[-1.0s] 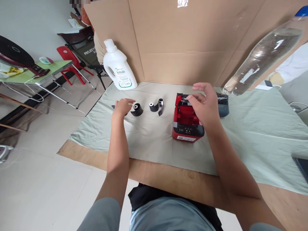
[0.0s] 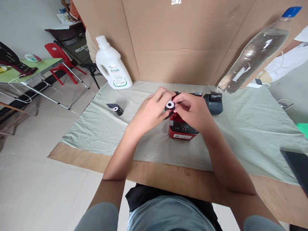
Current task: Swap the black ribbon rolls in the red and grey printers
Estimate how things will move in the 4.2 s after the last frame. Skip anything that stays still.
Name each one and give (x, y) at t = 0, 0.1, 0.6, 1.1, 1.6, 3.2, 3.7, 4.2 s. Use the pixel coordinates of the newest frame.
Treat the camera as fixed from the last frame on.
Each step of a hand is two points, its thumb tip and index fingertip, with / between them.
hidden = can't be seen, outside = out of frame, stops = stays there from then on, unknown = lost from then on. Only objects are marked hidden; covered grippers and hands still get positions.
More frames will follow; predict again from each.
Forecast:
black ribbon roll with white core: (170, 108) (170, 110) (177, 108) (178, 111) (184, 120) hidden hidden hidden
left hand: (166, 110)/(176, 99) (167, 110)/(175, 101) (172, 112)/(186, 98) (175, 112)/(179, 108) (183, 123)/(179, 122) (180, 109)/(179, 113) (177, 119)/(177, 102) (180, 120)/(172, 99)
right hand: (175, 107)/(173, 107) (177, 105)/(175, 105) (174, 110)/(174, 107) (179, 110)/(177, 107) (191, 115)/(184, 114) (185, 104)/(200, 116) (188, 100)/(188, 108) (188, 101)/(186, 108)

